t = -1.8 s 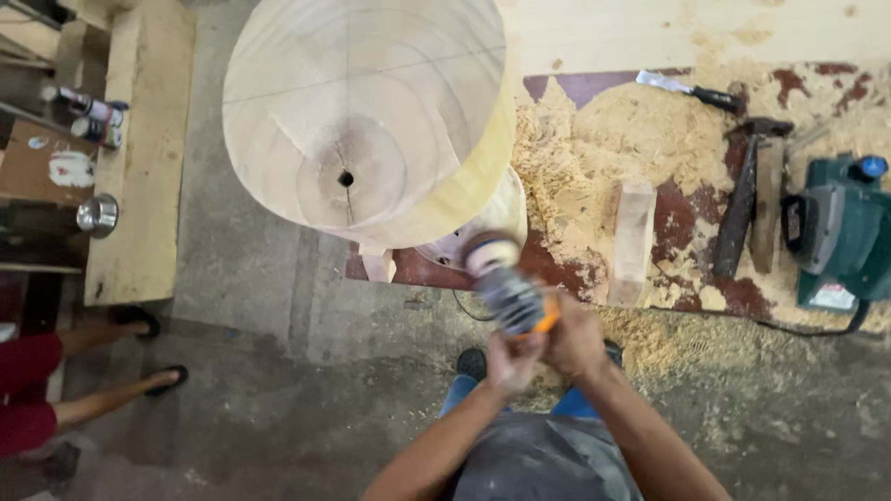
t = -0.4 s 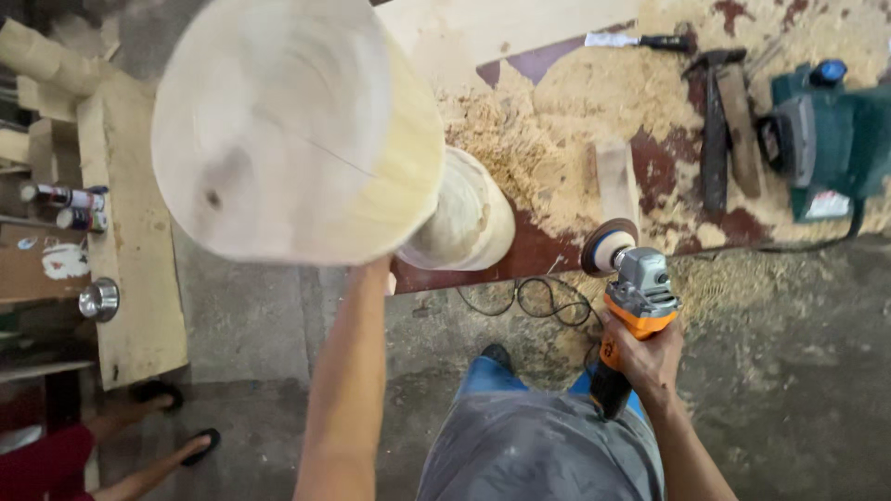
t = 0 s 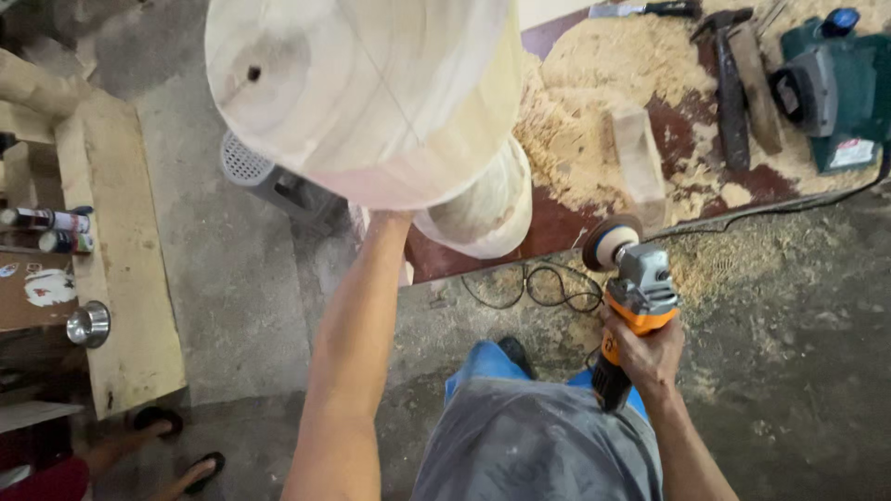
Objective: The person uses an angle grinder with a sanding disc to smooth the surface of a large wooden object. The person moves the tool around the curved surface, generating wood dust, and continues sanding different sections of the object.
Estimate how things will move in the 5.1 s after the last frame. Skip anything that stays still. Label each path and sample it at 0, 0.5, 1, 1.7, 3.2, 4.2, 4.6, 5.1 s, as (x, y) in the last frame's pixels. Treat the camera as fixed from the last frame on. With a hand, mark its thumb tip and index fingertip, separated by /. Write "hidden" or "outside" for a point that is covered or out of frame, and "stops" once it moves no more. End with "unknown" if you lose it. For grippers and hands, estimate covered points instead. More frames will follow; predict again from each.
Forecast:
orange and gray angle grinder: (639, 298) (513, 318) (503, 307) (587, 258) (611, 218) (554, 283) (605, 253) (479, 304)
large goblet-shaped wooden piece: (387, 109) (399, 91) stops
left hand: (440, 128)/(428, 121) (492, 366)/(495, 344) (525, 342)/(524, 316) (620, 291)/(606, 266) (651, 250)/(613, 235) (587, 314)/(582, 291) (632, 300)/(606, 260) (493, 335)/(497, 301)
right hand: (606, 313)/(621, 298) (503, 351)/(536, 308) (510, 330)/(528, 293) (574, 282)/(609, 252) (596, 248)/(632, 222) (541, 319)/(591, 278) (586, 284)/(626, 258) (507, 320)/(511, 282)

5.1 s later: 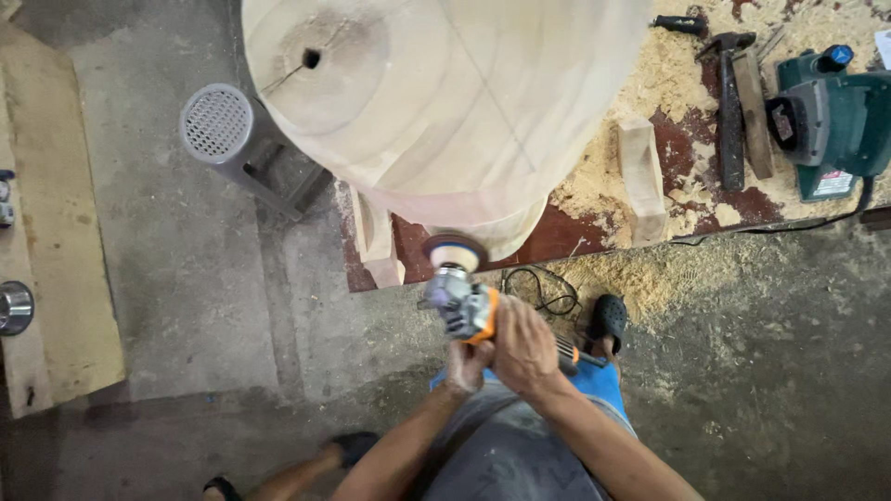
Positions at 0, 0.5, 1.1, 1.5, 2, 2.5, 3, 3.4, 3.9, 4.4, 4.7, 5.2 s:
orange and gray angle grinder: (471, 312) (564, 299) (470, 300) (534, 313) (587, 272) (604, 214) (515, 293) (569, 253) (613, 170) (550, 256) (581, 231) (608, 192)
left hand: (485, 345)/(488, 310) (595, 349)/(579, 311) (481, 341)/(488, 300) (559, 355)/(553, 324) (639, 299)/(619, 278) (668, 224)/(622, 213) (549, 320)/(527, 294) (616, 273)/(593, 253) (667, 188)/(613, 191) (597, 277)/(561, 254) (638, 244)/(617, 232) (655, 223)/(604, 221)
right hand: (496, 330)/(505, 293) (554, 317)/(585, 300) (486, 327)/(507, 289) (538, 332)/(557, 301) (577, 302)/(595, 258) (598, 237)/(602, 213) (545, 308)/(543, 274) (576, 283)/(587, 238) (602, 205)/(623, 185) (574, 275)/(568, 238) (590, 259)/(598, 221) (589, 232)/(621, 204)

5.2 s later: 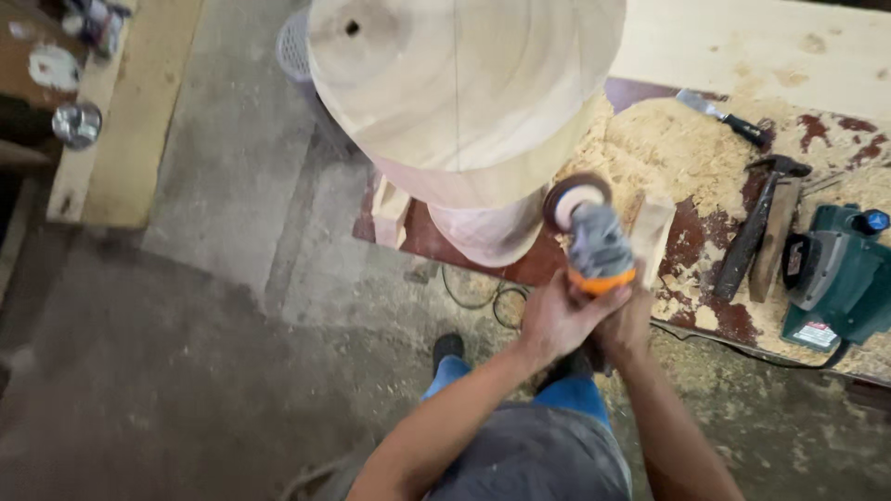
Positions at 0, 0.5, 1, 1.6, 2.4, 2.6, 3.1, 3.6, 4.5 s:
orange and gray angle grinder: (599, 253) (516, 303) (616, 281) (640, 360) (543, 356) (472, 310) (485, 319) (534, 325) (481, 318)
large goblet-shaped wooden piece: (468, 97) (468, 97) (448, 96) (447, 104) (445, 137) stops
left hand: (621, 295)/(586, 277) (541, 344)/(536, 325) (520, 219)/(447, 185) (495, 143)/(470, 108) (401, 247)/(392, 216) (439, 341)/(453, 335) (478, 363)/(496, 343) (523, 369)/(522, 345) (458, 361)/(485, 342)
right hand: (570, 282)/(611, 268) (513, 333)/(543, 303) (589, 302)/(625, 289) (604, 369)/(623, 362) (508, 363)/(554, 365) (452, 339)/(493, 313) (460, 343)/(511, 333) (495, 339)/(547, 345) (457, 339)/(519, 337)

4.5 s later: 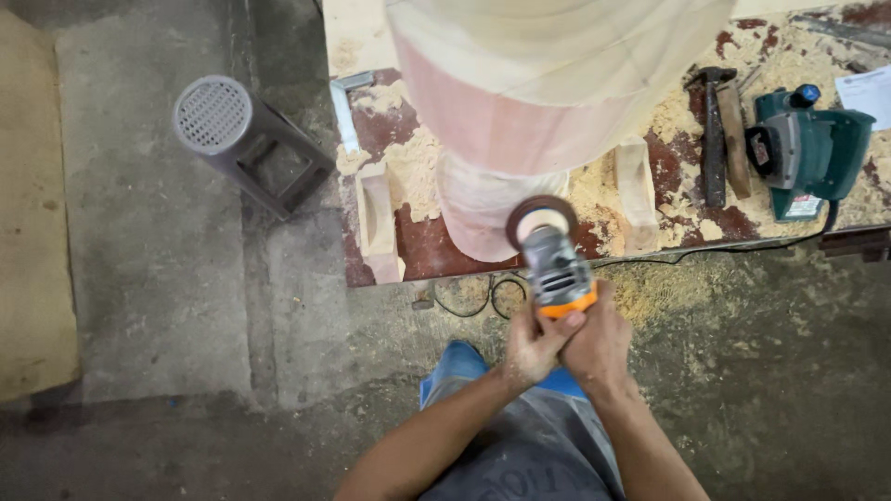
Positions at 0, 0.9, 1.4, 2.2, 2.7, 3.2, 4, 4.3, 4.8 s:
orange and gray angle grinder: (560, 276) (522, 283) (571, 279) (543, 277) (500, 272) (555, 286) (541, 268) (556, 255) (584, 210)
left hand: (576, 316)/(578, 294) (529, 320)/(536, 296) (589, 318)/(587, 293) (550, 314)/(564, 297) (501, 310)/(520, 283) (563, 324)/(574, 298) (564, 306)/(562, 274) (593, 287)/(580, 266) (626, 246)/(592, 231)
right hand: (538, 309)/(591, 284) (526, 309)/(555, 284) (550, 308)/(598, 290) (544, 308)/(581, 286) (518, 301)/(539, 267) (567, 312)/(595, 297) (562, 286)/(574, 253) (563, 280)/(584, 242) (577, 244)/(608, 211)

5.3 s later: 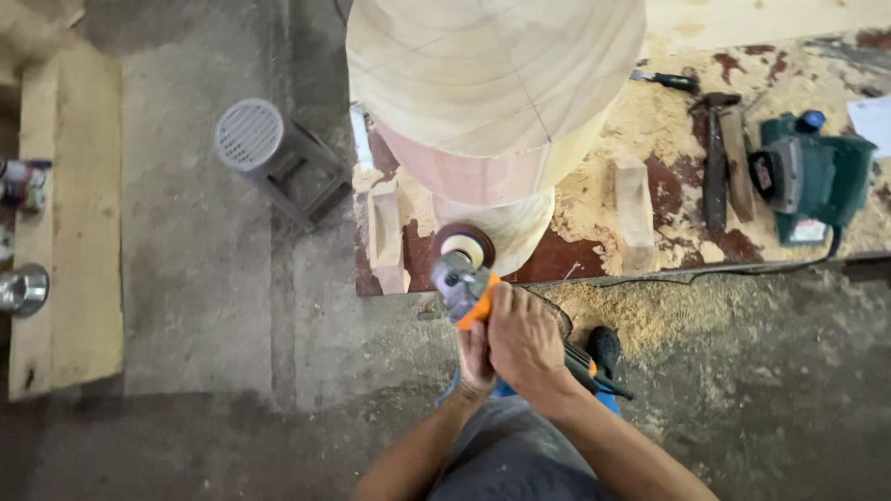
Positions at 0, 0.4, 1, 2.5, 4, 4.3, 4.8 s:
orange and gray angle grinder: (471, 292) (536, 291) (604, 252) (604, 235) (606, 252) (567, 299) (560, 298)
left hand: (475, 324)/(487, 301) (556, 329)/(558, 312) (629, 293)/(598, 281) (643, 267)/(606, 253) (662, 274)/(611, 274) (614, 330)/(599, 315) (593, 329)/(585, 320)
right hand: (495, 317)/(505, 295) (552, 323)/(571, 298) (591, 286)/(629, 262) (595, 267)/(619, 245) (600, 283)/(623, 256) (578, 313)/(585, 293) (572, 325)/(588, 292)

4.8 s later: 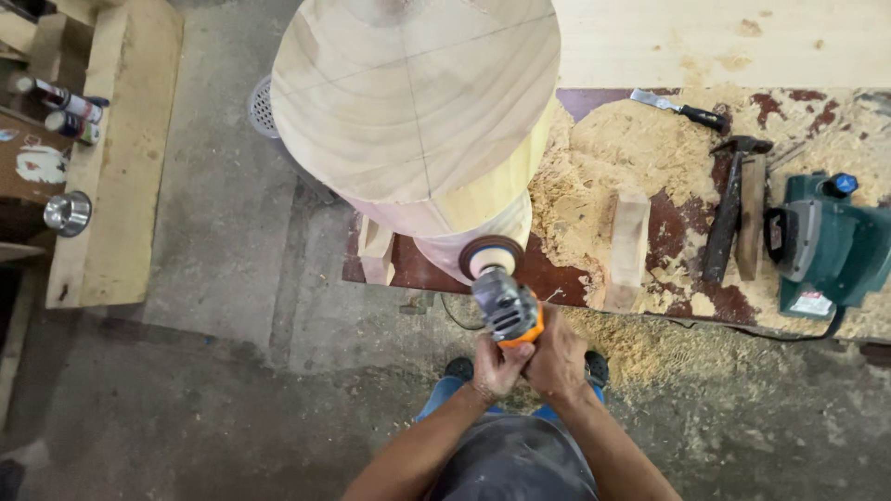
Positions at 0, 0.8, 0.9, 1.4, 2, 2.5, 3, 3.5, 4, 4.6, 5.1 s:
orange and gray angle grinder: (510, 308) (598, 232) (560, 270) (512, 300) (579, 260) (525, 306) (627, 280) (644, 357) (587, 371) (470, 336) (541, 333)
large goblet-shaped wooden piece: (426, 125) (426, 125) (426, 125) (426, 125) (426, 125) (426, 125) (420, 123) (423, 132) (444, 146) (423, 143) (423, 143)
left hand: (529, 345)/(531, 334) (620, 276)/(592, 277) (582, 306)/(576, 301) (524, 335)/(527, 306) (595, 297)/(587, 289) (539, 339)/(542, 317) (498, 208)/(450, 185) (490, 195)/(469, 168) (494, 194)/(485, 167) (482, 377)/(484, 380) (555, 374)/(552, 374)
right hand: (518, 336)/(541, 306) (584, 258)/(605, 244) (575, 281)/(585, 269) (535, 322)/(545, 305) (572, 290)/(601, 267) (546, 331)/(560, 309) (599, 299)/(616, 289) (618, 370)/(619, 351) (556, 380)/(568, 363) (469, 358)/(494, 329) (536, 354)/(563, 325)

